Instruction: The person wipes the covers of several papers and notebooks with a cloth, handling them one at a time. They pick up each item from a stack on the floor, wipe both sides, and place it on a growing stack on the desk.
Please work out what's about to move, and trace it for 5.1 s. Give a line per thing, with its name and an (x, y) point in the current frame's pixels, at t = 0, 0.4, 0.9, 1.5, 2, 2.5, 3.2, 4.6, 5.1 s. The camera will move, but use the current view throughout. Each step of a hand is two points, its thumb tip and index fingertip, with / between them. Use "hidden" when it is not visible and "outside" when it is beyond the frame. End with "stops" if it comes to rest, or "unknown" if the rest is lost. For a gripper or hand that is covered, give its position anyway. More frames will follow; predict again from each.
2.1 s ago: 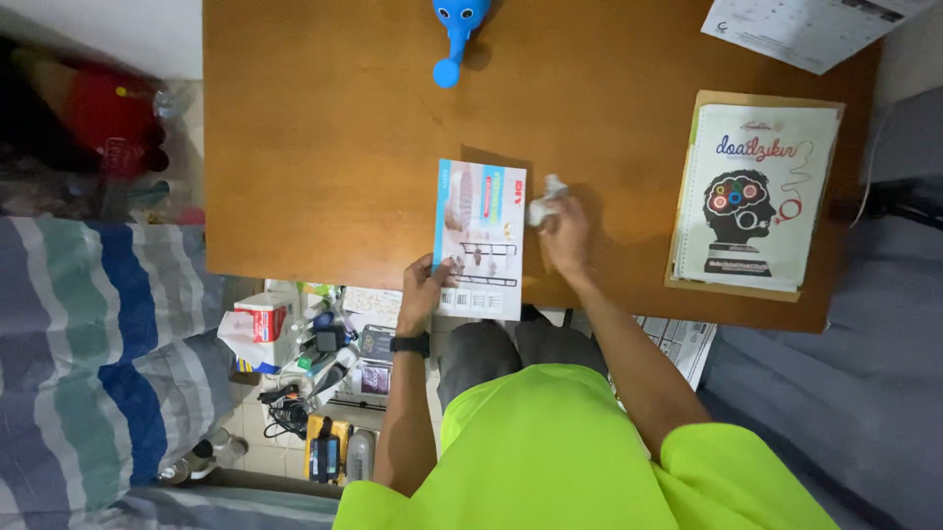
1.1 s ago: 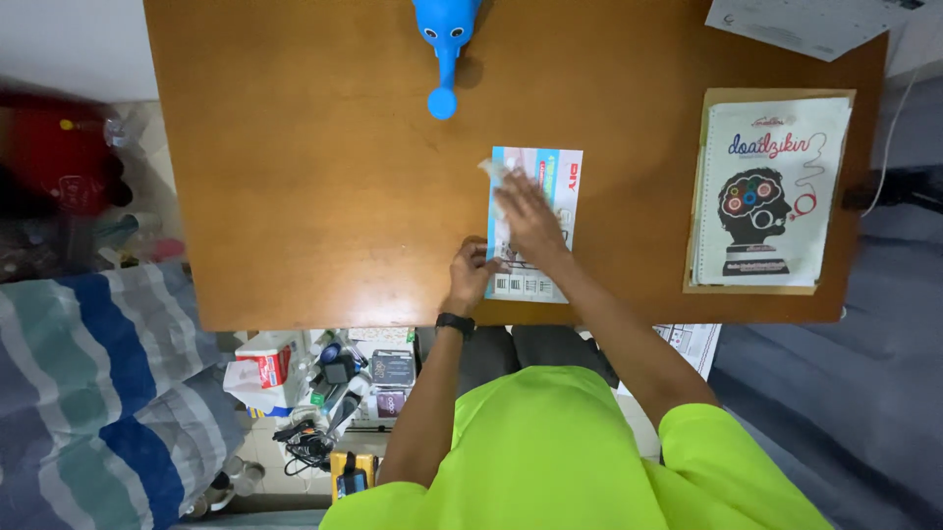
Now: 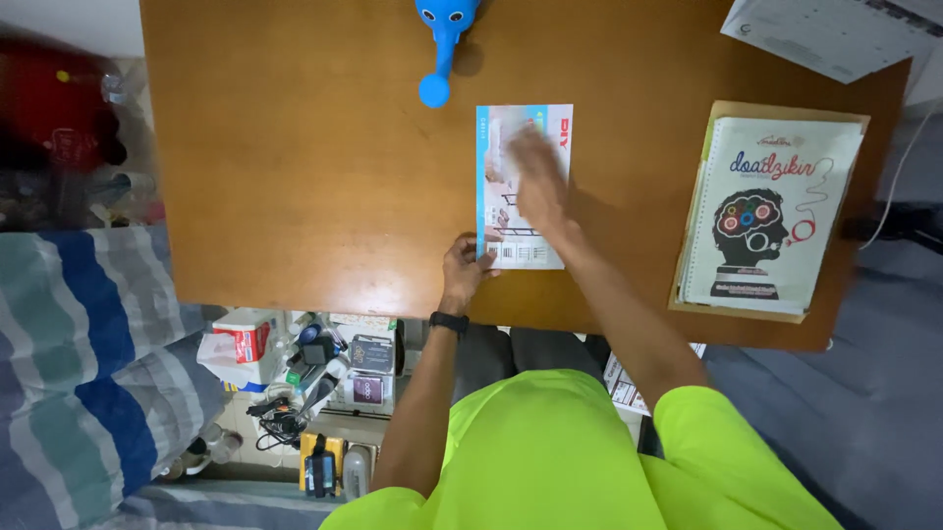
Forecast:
DIY product leaflet with blue stripe and white back: (525, 187) (524, 184) (525, 185) (520, 187) (522, 187) (537, 162) (504, 200) stops
small white wiping cloth: (519, 143) (474, 195) (536, 247) (486, 132) (592, 106) (609, 143) (609, 143) (446, 189) (518, 203)
left hand: (494, 249)/(483, 239) (489, 247)/(481, 239) (484, 248)/(481, 239) (484, 248)/(481, 238) (481, 243)/(479, 235) (490, 254)/(504, 239) (469, 250)/(463, 258) (460, 258)/(461, 256) (455, 257)/(460, 254)
right hand: (528, 166)/(511, 140) (497, 228)/(471, 212) (548, 271)/(530, 246) (492, 164)/(480, 140) (578, 148)/(586, 113) (545, 181)/(560, 168) (528, 206)/(537, 199) (468, 220)/(447, 213) (530, 241)/(511, 228)

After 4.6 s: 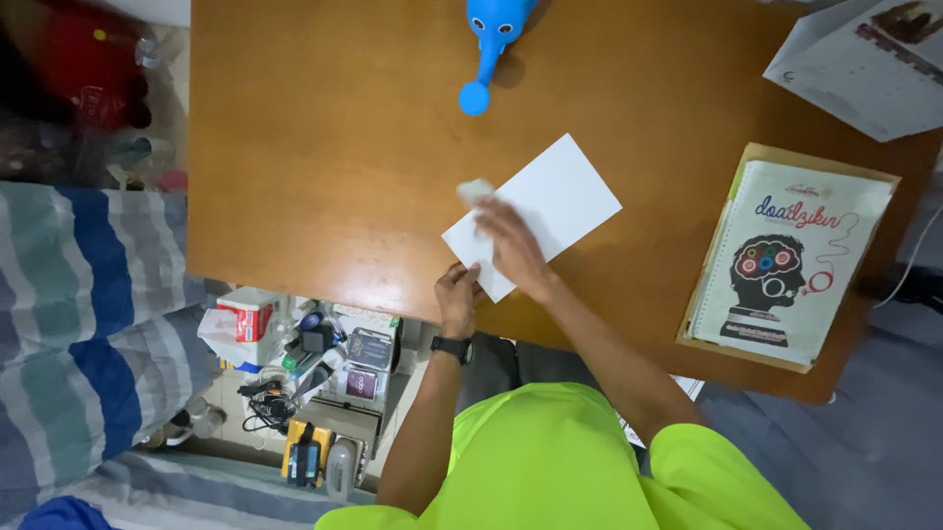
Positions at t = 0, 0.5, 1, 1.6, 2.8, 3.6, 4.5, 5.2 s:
DIY product leaflet with blue stripe and white back: (532, 216) (534, 215) (533, 206) (531, 208) (529, 206) (508, 209) (538, 283) (646, 304)
small white wiping cloth: (477, 196) (546, 218) (463, 230) (478, 254) (446, 231) (596, 197) (604, 227) (604, 227)
left hand: (478, 265)/(479, 263) (474, 263)/(478, 260) (476, 267)/(480, 257) (470, 262)/(479, 259) (443, 257)/(464, 264) (463, 263)/(464, 267) (412, 378)/(440, 362) (591, 425)/(593, 408)
right hand: (494, 230)/(474, 220) (552, 258)/(535, 243) (480, 268)/(458, 249) (488, 286)/(470, 274) (462, 264)/(442, 248) (588, 251)/(581, 216) (545, 385)/(567, 362) (710, 384)/(720, 377)

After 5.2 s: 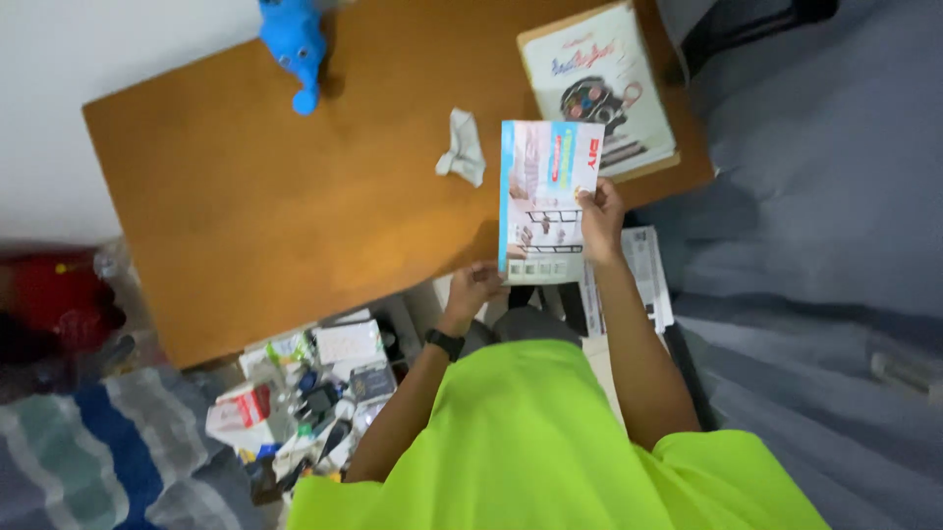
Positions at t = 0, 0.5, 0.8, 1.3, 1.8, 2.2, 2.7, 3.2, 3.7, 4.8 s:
DIY product leaflet with blue stripe and white back: (550, 202) (598, 112) (592, 98) (595, 89) (605, 90) stops
white Gerakan BDS Indonesia sheet: (634, 280) (634, 280) (634, 280) (634, 280) (634, 280) (634, 280) (634, 280) (628, 279) (640, 290) (463, 345)
left hand: (512, 273)/(509, 262) (579, 144)/(576, 121) (583, 142)/(578, 108) (582, 140)/(572, 111) (572, 211)/(567, 189) (563, 355)/(565, 345) (596, 365)/(587, 354) (614, 329)/(592, 318) (604, 332)/(588, 321) (454, 396)/(451, 392)
right hand: (579, 192)/(581, 182) (637, 77)/(639, 63) (597, 94)/(604, 64) (593, 98)/(605, 77) (648, 191)/(653, 174) (635, 382)/(632, 373) (654, 342)/(657, 334) (645, 321)/(660, 312) (669, 329)/(672, 324) (547, 332)/(545, 324)

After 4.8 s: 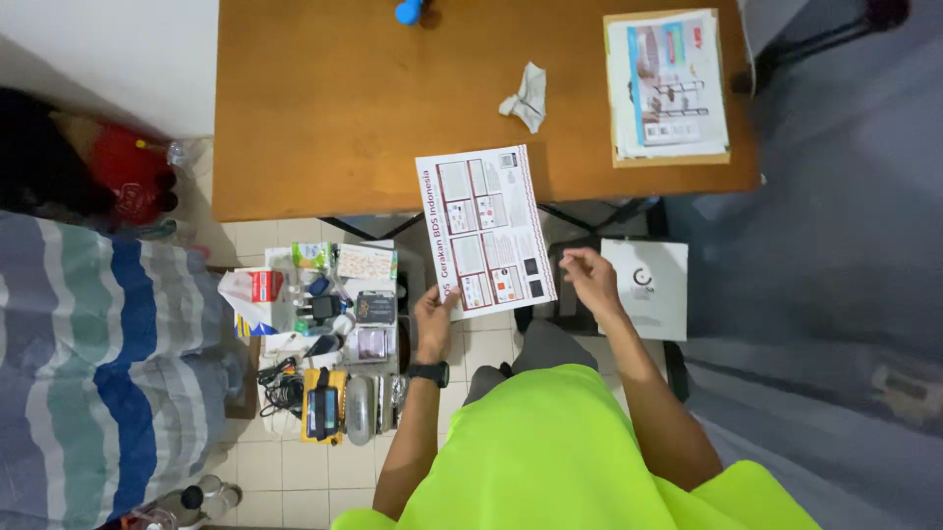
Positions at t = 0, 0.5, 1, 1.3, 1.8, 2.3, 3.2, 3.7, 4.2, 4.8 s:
small white wiping cloth: (526, 99) (529, 92) (470, 99) (515, 38) (441, 65) (466, 131) (497, 163) (542, 133) (459, 87) (529, 27)
white Gerakan BDS Indonesia sheet: (485, 231) (464, 116) (498, 95) (493, 88) (488, 92) (492, 85) (493, 87) (494, 89) (492, 92) (491, 81)
left hand: (460, 284)/(459, 281) (442, 167)/(439, 165) (468, 144)/(466, 143) (462, 136)/(460, 138) (461, 143)/(458, 143) (471, 140)/(468, 139) (472, 155)/(470, 157) (472, 157)/(470, 157) (471, 161)/(469, 161) (471, 149)/(470, 150)
right hand: (562, 259)/(562, 253) (514, 88)/(523, 71) (481, 81)/(471, 73) (496, 33)/(493, 13) (448, 55)/(431, 36) (483, 118)/(467, 109) (505, 152)/(488, 134) (535, 150)/(532, 128) (464, 101)/(454, 83) (510, 49)/(520, 17)

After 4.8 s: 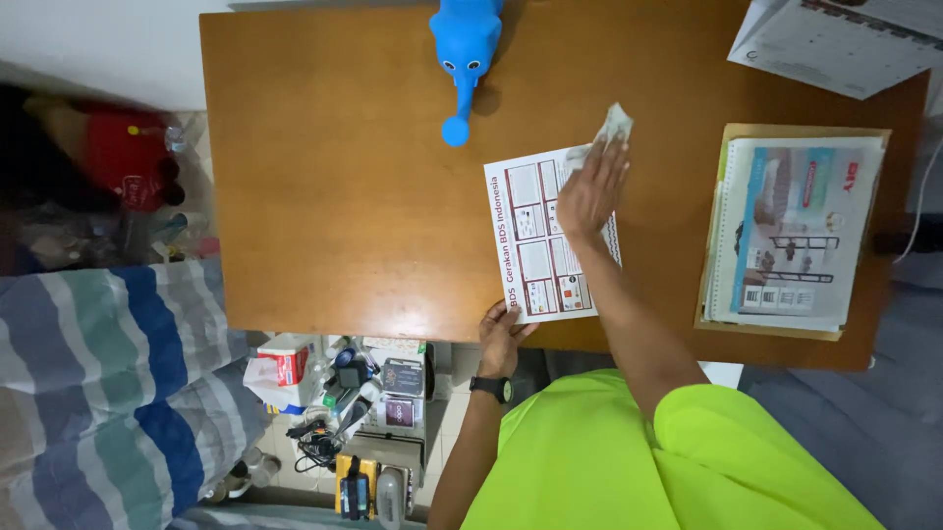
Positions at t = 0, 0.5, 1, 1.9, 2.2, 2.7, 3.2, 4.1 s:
small white wiping cloth: (611, 130) (594, 222) (581, 292) (553, 150) (511, 142) (634, 194) (644, 233) (628, 213)
white Gerakan BDS Indonesia sheet: (553, 234) (548, 233) (548, 235) (552, 234) (546, 231) (541, 237) (571, 249) (522, 241)
left hand: (518, 307)/(516, 300) (515, 308)/(512, 300) (514, 309)/(511, 303) (515, 306)/(513, 302) (515, 305)/(515, 301) (496, 306)/(497, 302) (595, 373)/(589, 339) (486, 307)/(480, 301)
right hand: (582, 170)/(603, 138) (582, 259)/(588, 235) (583, 327)/(575, 301) (535, 195)/(541, 164) (514, 184)/(513, 159) (611, 234)/(630, 201) (595, 268)/(598, 246) (629, 226)/(624, 211)

